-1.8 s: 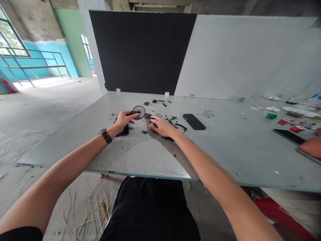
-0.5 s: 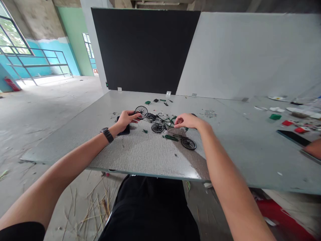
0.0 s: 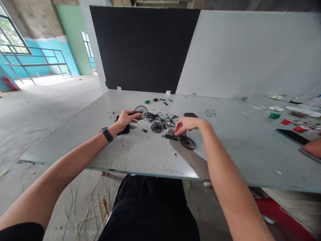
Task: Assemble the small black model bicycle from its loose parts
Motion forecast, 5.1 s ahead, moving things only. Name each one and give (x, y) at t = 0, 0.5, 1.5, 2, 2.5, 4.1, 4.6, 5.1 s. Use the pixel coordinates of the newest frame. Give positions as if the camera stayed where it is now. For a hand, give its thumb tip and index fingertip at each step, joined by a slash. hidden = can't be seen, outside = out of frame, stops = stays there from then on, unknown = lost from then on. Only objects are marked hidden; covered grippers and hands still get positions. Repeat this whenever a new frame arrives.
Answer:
black spoked model wheel with fork: (141, 112) (141, 113) (142, 113) (142, 113) (141, 112) (147, 118) (148, 118) (152, 123)
left hand: (142, 114)/(141, 115) (142, 114)/(141, 116) (143, 114)/(141, 116) (143, 114)/(142, 116) (143, 114)/(142, 116) (140, 121)/(144, 121) (141, 122)/(143, 122) (147, 125)/(149, 123)
right hand: (176, 136)/(177, 133) (178, 136)/(181, 133) (177, 136)/(182, 136) (161, 130)/(160, 130) (162, 134)/(158, 134) (161, 132)/(159, 135) (162, 130)/(159, 133) (164, 129)/(160, 129)

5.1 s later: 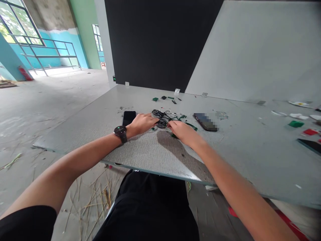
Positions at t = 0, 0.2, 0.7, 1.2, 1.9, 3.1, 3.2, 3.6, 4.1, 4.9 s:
right hand: (172, 128)/(168, 129) (169, 126)/(167, 127) (166, 125)/(166, 125) (165, 121)/(164, 123) (162, 120)/(163, 122) (165, 121)/(168, 121) (165, 121)/(168, 121) (164, 124)/(165, 123) (166, 124)/(168, 122) (163, 128)/(163, 117)

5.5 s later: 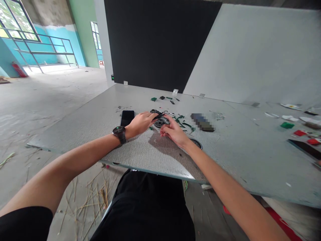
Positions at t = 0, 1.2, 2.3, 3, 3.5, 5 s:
left hand: (157, 120)/(157, 116) (157, 119)/(156, 116) (157, 117)/(157, 117) (160, 122)/(161, 119) (161, 123)/(162, 120) (161, 122)/(164, 116)
right hand: (160, 128)/(161, 116) (161, 129)/(162, 112) (162, 126)/(162, 115) (163, 123)/(167, 116) (164, 122)/(168, 117) (166, 119)/(173, 117)

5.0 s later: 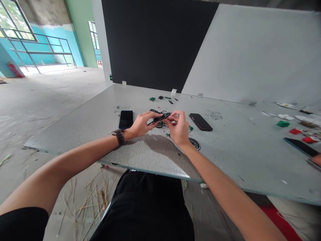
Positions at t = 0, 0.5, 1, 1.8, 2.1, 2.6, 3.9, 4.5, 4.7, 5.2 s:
left hand: (159, 122)/(163, 116) (159, 121)/(162, 116) (158, 120)/(161, 115) (157, 121)/(161, 115) (161, 122)/(161, 117) (159, 122)/(162, 117) (160, 122)/(161, 116) (160, 122)/(158, 119) stops
right hand: (164, 118)/(171, 117) (164, 120)/(169, 118) (163, 120)/(170, 116) (164, 119)/(165, 115) (164, 120)/(165, 116) (163, 122)/(164, 118) (165, 122)/(165, 120) stops

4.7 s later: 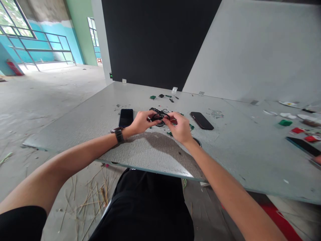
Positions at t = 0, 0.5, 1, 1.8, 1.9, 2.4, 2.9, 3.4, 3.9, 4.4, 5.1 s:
black spoked model wheel with fork: (160, 116) (159, 117) (157, 114) (159, 119) (158, 120) (158, 122) (160, 125) (163, 125) (163, 123) (165, 120) (164, 118)
left hand: (161, 121)/(159, 119) (161, 121)/(158, 119) (154, 121)/(157, 119) (155, 120)/(156, 118) (155, 121)/(156, 119) (154, 123)/(157, 119) (156, 126)/(158, 122) (160, 126)/(161, 122) (162, 124)/(164, 121) (165, 123)/(166, 119) (167, 120)/(168, 117)
right hand: (163, 119)/(165, 119) (163, 118)/(164, 119) (176, 116)/(174, 112) (164, 126)/(165, 127) (162, 126)/(163, 127) (165, 125)/(167, 127) (176, 119)/(174, 120) (176, 117)/(171, 119) (175, 109)/(170, 111) (175, 110)/(171, 110) (178, 113)/(174, 114)

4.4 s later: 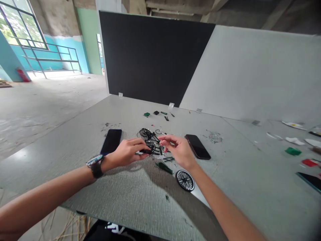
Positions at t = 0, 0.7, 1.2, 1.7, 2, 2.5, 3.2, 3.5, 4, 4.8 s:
black spoked model wheel with fork: (149, 151) (147, 149) (147, 148) (147, 148) (145, 150) (149, 156) (150, 158) (150, 157) (149, 154) (144, 150)
left hand: (149, 155)/(151, 150) (150, 153)/(152, 148) (147, 150)/(150, 146) (147, 151)/(150, 146) (148, 155)/(147, 149) (145, 158)/(149, 152) (146, 161)/(149, 156) (146, 160)/(150, 154) (144, 157)/(149, 151) (142, 152)/(145, 147)
right hand: (161, 141)/(158, 139) (163, 146)/(160, 145) (152, 161)/(147, 160) (152, 160)/(147, 160) (151, 162)/(146, 161) (160, 151)/(156, 151) (155, 154)/(152, 156) (157, 153)/(151, 153) (157, 153)/(151, 150) (174, 144)/(170, 142)

